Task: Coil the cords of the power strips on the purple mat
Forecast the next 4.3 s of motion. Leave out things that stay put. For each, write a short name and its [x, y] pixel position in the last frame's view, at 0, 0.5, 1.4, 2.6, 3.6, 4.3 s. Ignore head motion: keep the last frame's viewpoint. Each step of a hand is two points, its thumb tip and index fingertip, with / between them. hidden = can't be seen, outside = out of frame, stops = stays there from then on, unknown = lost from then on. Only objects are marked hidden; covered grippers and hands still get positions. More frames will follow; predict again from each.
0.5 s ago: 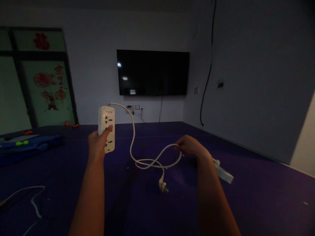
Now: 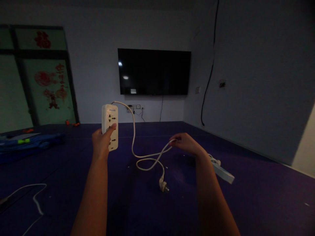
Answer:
white Philips power strip with cord: [110, 127] [100, 122] [98, 123] [148, 137] [131, 163] [147, 152]
left hand: [117, 125]/[113, 129] [107, 119]/[105, 122] [105, 121]/[102, 122] [153, 135]/[152, 139] [134, 166]/[133, 164] [146, 159]/[148, 154]
right hand: [170, 144]/[168, 144] [182, 133]/[172, 124] [165, 154]/[157, 152] [150, 137]/[149, 130] [131, 153]/[144, 153] [147, 139]/[151, 145]

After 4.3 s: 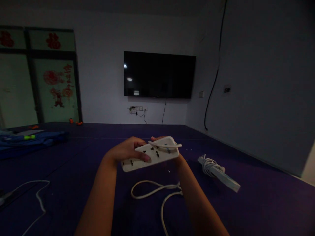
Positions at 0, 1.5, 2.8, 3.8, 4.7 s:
white Philips power strip with cord: [151, 154] [139, 158] [145, 140] [117, 125] [86, 125]
left hand: [150, 161]/[152, 157] [141, 163]/[138, 158] [149, 140]/[146, 139] [119, 125]/[110, 120] [91, 122]/[77, 123]
right hand: [151, 141]/[154, 147] [161, 146]/[159, 146] [141, 152]/[138, 150] [170, 135]/[163, 150] [191, 131]/[191, 142]

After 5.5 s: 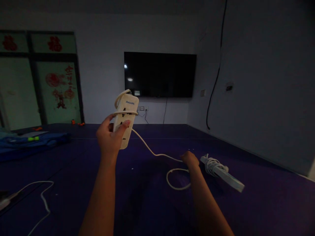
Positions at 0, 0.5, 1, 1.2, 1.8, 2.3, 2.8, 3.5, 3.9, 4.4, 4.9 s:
white Philips power strip with cord: [125, 121] [142, 122] [130, 133] [131, 145] [142, 164] [153, 172] [148, 143] [135, 135] [139, 140] [141, 150] [143, 155]
left hand: [128, 122]/[118, 115] [144, 124]/[135, 115] [133, 132]/[125, 126] [137, 143]/[132, 137] [146, 170]/[148, 161] [151, 180]/[152, 170] [151, 143]/[146, 137] [138, 134]/[129, 128] [142, 140]/[135, 134] [146, 155]/[143, 147] [149, 161]/[147, 146]
right hand: [179, 154]/[182, 158] [150, 142]/[146, 147] [153, 142]/[153, 145] [155, 142]/[153, 142] [152, 150]/[154, 149] [152, 155]/[154, 154] unknown

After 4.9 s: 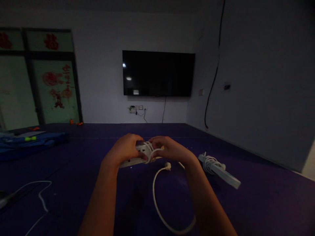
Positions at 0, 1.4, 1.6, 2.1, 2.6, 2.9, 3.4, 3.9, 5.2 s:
white Philips power strip with cord: [141, 154] [139, 157] [146, 167] [180, 188] [164, 130] [150, 114] [131, 111] [139, 128] [169, 133]
left hand: [147, 160]/[145, 145] [124, 165]/[130, 153] [129, 174]/[136, 163] [152, 189]/[166, 165] [152, 151]/[149, 129] [146, 134]/[137, 117] [133, 127]/[123, 118] [131, 142]/[129, 127] [153, 154]/[151, 131]
right hand: [152, 156]/[154, 154] [185, 138]/[183, 138] [186, 139]/[184, 134] [173, 131]/[172, 131] [163, 136]/[160, 139] [157, 137]/[160, 145] [155, 137]/[154, 143] [161, 134]/[161, 135] [156, 140]/[150, 140]

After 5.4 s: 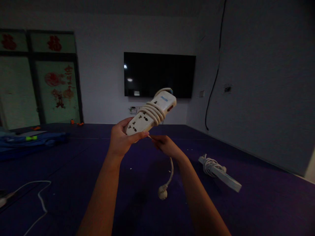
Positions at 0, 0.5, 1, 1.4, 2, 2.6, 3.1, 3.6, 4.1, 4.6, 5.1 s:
white Philips power strip with cord: [152, 114] [128, 116] [130, 113] [126, 115] [161, 147] [184, 180] [161, 123] [141, 118] [152, 122] [164, 138] [172, 153]
left hand: [148, 133]/[140, 121] [129, 130]/[116, 122] [133, 125]/[121, 122] [129, 128]/[116, 123] [149, 157]/[153, 144] [156, 182]/[167, 158] [156, 140]/[148, 126] [143, 130]/[132, 123] [147, 136]/[142, 122] [157, 147]/[159, 134] [165, 157]/[164, 151]
right hand: [152, 140]/[148, 144] [159, 135]/[158, 139] [164, 141]/[161, 145] [162, 136]/[161, 142] [175, 128]/[175, 130] [168, 144]/[167, 145] [156, 142]/[153, 144] [155, 138]/[151, 134] [154, 135]/[153, 130] [158, 134]/[161, 127] [170, 161]/[161, 145]

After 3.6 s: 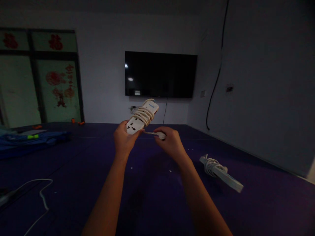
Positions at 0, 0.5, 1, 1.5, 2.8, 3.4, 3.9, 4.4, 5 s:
white Philips power strip with cord: [143, 117] [154, 121] [166, 137] [173, 152] [186, 173] [185, 172] [185, 173] [199, 171] [197, 169]
left hand: [144, 130]/[133, 122] [149, 136]/[144, 121] [158, 147]/[160, 133] [166, 157]/[165, 150] [202, 201]/[209, 199] [201, 201]/[207, 195] [194, 197]/[195, 192] [190, 194]/[190, 190] [189, 194]/[190, 189]
right hand: [157, 137]/[152, 134] [155, 135]/[155, 129] [160, 134]/[163, 127] [171, 161]/[162, 144] [200, 184]/[191, 179] [189, 169]/[188, 175] [188, 172]/[190, 177] [200, 170]/[205, 175] [199, 169]/[202, 165]

